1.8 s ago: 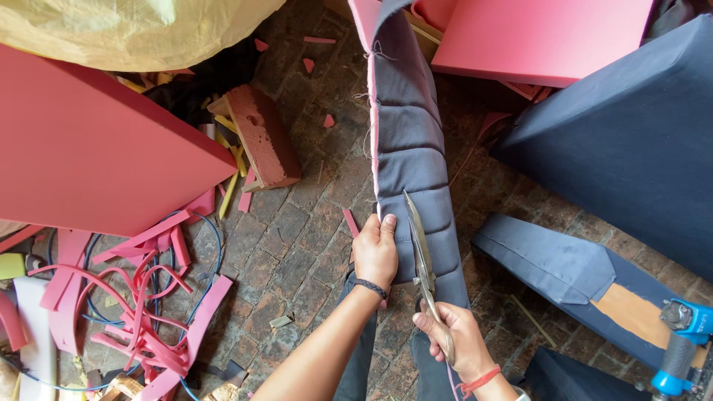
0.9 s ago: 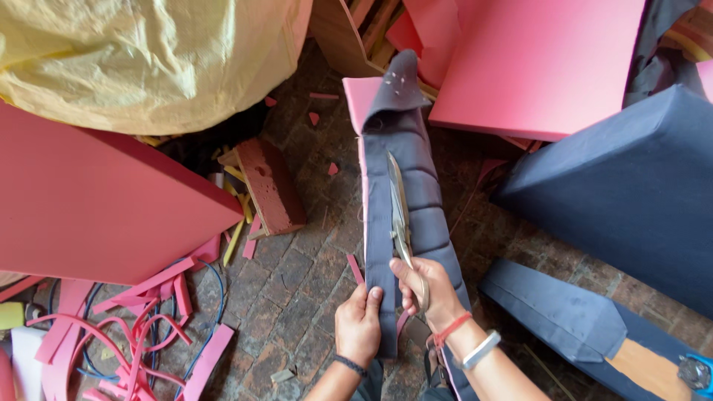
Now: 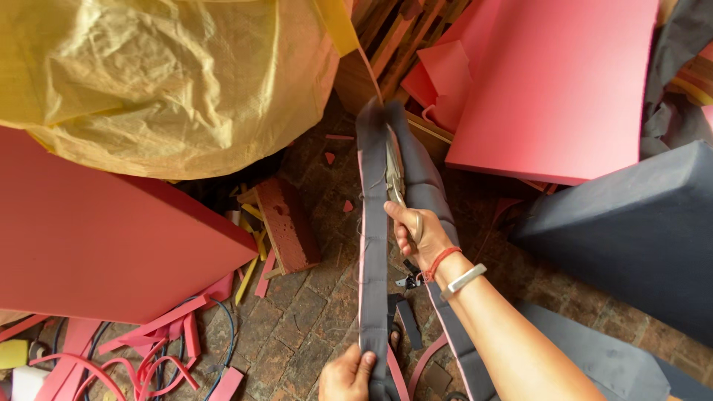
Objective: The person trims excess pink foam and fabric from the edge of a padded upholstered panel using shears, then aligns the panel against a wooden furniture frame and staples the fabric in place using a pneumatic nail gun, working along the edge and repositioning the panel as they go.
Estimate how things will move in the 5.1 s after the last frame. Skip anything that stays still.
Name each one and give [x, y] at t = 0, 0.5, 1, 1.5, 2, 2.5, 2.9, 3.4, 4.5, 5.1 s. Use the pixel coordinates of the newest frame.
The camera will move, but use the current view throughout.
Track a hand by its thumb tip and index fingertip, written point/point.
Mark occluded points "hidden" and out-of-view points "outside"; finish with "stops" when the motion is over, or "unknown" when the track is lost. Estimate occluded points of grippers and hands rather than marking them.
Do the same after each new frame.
large brass-handled shears: [396, 187] [407, 203] [443, 253] [380, 211] outside outside outside outside stops
grey ribbed padded panel: [435, 228] [443, 238] [468, 271] [455, 271] [471, 347] outside outside outside outside outside
strip of grey fabric and pink foam: [372, 262] [314, 260] [356, 238] [338, 217] [425, 294] stops
left hand: [364, 351]/[365, 341] [292, 339]/[282, 335] [378, 185]/[358, 170] [321, 178]/[321, 182] outside outside outside outside outside outside
right hand: [388, 203]/[403, 228] [393, 233]/[407, 256] [391, 275]/[409, 300] [356, 244]/[372, 266] outside outside outside outside outside outside

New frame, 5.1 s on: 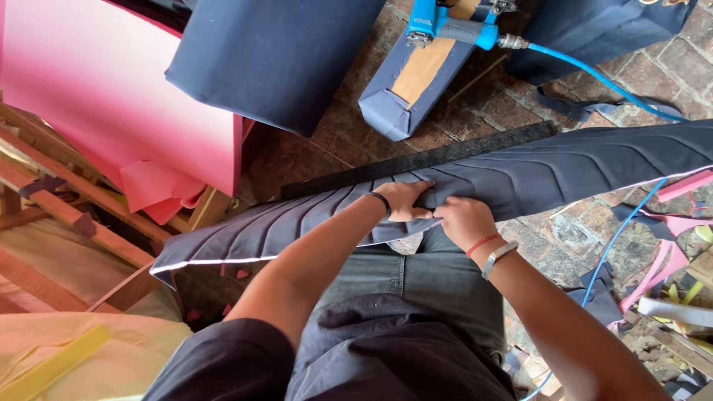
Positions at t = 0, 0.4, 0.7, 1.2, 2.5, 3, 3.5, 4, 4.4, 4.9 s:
grey ribbed padded panel: [435, 195] [436, 180] [427, 140] [425, 141] [420, 135] [440, 174] [508, 174] [546, 181] [516, 201] [535, 174]
blue pneumatic staple gun: [455, 25] [455, 25] [455, 25] [452, 4] [441, 179] [705, 209] outside hidden hidden hidden
left hand: [437, 218]/[438, 179] [427, 193]/[428, 168] [416, 150]/[409, 132] [414, 147]/[404, 131] [405, 150]/[403, 115] [405, 191]/[401, 165] [482, 213]/[497, 170] [545, 214]/[560, 171] [573, 239]/[596, 193] [583, 236]/[600, 193]
right hand: [440, 214]/[434, 214] [436, 194]/[427, 190] [450, 144]/[445, 138] [434, 41]/outside [442, 199]/[439, 167] [695, 210]/outside outside outside [645, 187]/[624, 208] outside/[701, 178]

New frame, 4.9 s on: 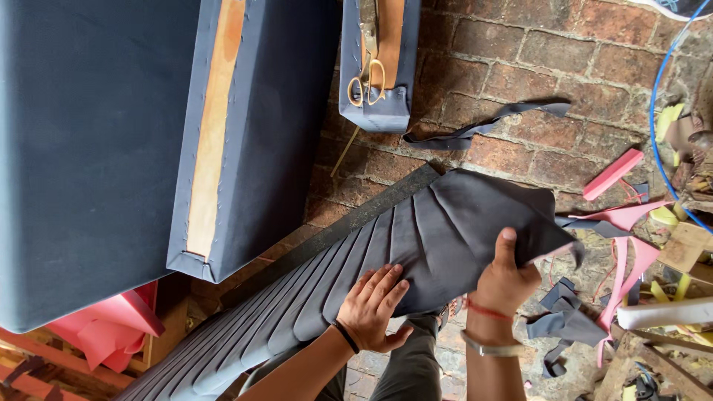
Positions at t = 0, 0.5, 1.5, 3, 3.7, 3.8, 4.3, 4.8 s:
grey ribbed padded panel: [340, 278] [337, 276] [334, 280] [310, 288] [306, 276] [301, 279] [301, 275] [285, 284]
left hand: [409, 328]/[406, 281] [448, 261]/[443, 224] [425, 264]/[471, 253] [455, 252]/[446, 221] [441, 239]/[431, 206] [441, 237]/[430, 203] [446, 238]/[433, 208] [460, 232]/[434, 205]
right hand: [511, 232]/[511, 230] [516, 227]/[517, 222] [579, 188]/[550, 181] [529, 212]/[508, 201] [450, 166]/[463, 165] [452, 154]/[471, 154] [478, 160]/[492, 152] [484, 218]/[454, 224]

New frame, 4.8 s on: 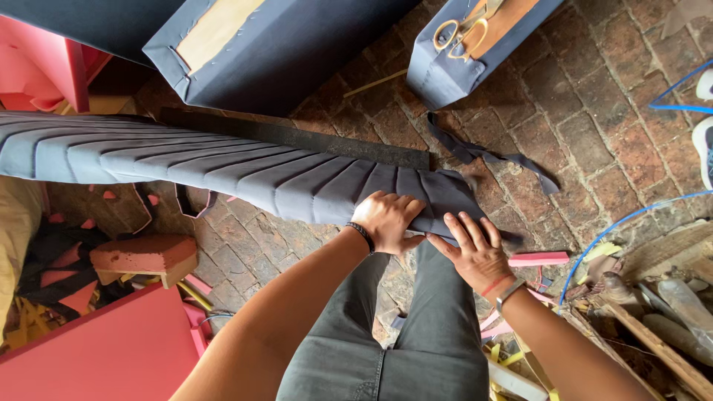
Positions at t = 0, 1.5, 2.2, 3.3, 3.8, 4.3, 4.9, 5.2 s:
grey ribbed padded panel: [251, 173] [249, 175] [254, 176] [313, 206] [375, 221] [344, 218] [320, 215] [349, 213]
blue pneumatic staple gun: hidden hidden hidden hidden outside outside [391, 208] [410, 214]
left hand: [422, 238]/[419, 204] [430, 235]/[439, 210] [437, 241]/[412, 205] [395, 197]/[439, 204] [403, 200]/[431, 196] [405, 191]/[433, 196] [412, 182]/[441, 181] [411, 182]/[452, 167]
right hand: [446, 241]/[423, 229] [445, 251]/[442, 248] [496, 261]/[494, 263] [431, 232]/[425, 226] outside outside [384, 214]/[397, 202] [411, 212]/[412, 211]

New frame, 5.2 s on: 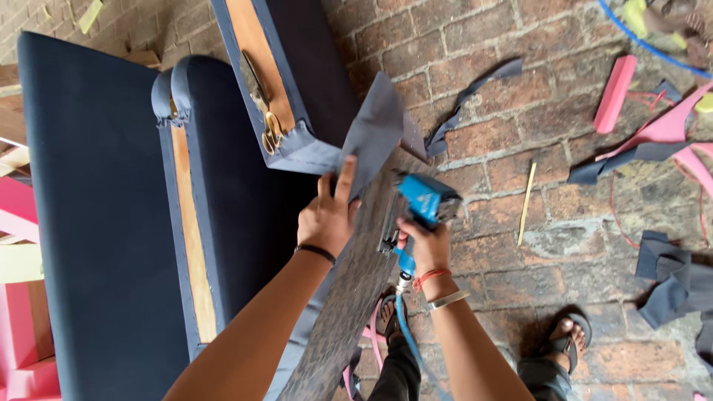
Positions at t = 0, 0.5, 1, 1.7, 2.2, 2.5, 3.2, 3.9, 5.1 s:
grey ribbed padded panel: [351, 278] [363, 268] [368, 266] [355, 273] [356, 272] [360, 268] [329, 331] [306, 366] [326, 265]
blue pneumatic staple gun: [418, 217] [451, 153] [471, 198] [435, 222] [432, 241] [443, 256] [236, 264] [189, 291] [189, 291]
left hand: [358, 202]/[347, 159] [408, 181]/[388, 135] [417, 139]/[414, 123] [388, 113]/[382, 118] [392, 111]/[386, 117] [407, 101]/[398, 113] [337, 387]/[319, 354] [319, 383]/[321, 354] [347, 242]/[344, 224]
right hand: [401, 215]/[405, 215] [415, 142]/[424, 137] [443, 186]/[450, 190] [425, 226]/[416, 216] [418, 243]/[408, 231] [428, 257]/[419, 238] [266, 287]/[232, 263] [300, 203]/[306, 186] unknown

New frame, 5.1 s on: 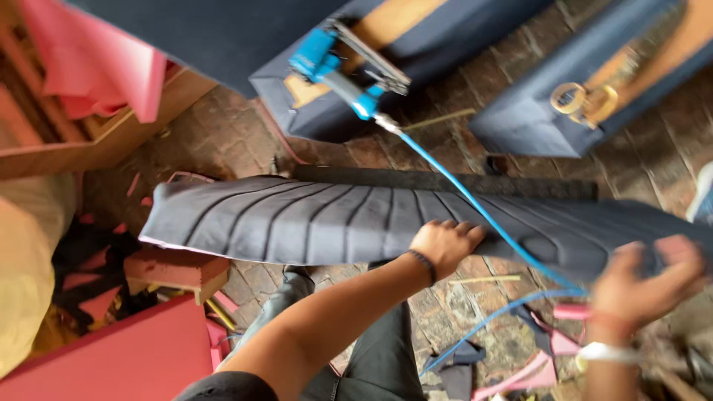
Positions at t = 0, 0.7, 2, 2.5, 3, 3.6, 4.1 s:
grey ribbed padded panel: [423, 223] [339, 244] [316, 232] [320, 242] [318, 225] [358, 196] [333, 176]
blue pneumatic staple gun: [343, 72] [343, 72] [343, 72] [343, 72] [343, 72] [343, 72] [352, 58]
left hand: [462, 247]/[474, 234] [197, 256]/[213, 235] [205, 244]/[210, 240] [192, 251]/[205, 249] [226, 218]/[244, 186] [231, 180]/[239, 156] [224, 166]/[213, 138]

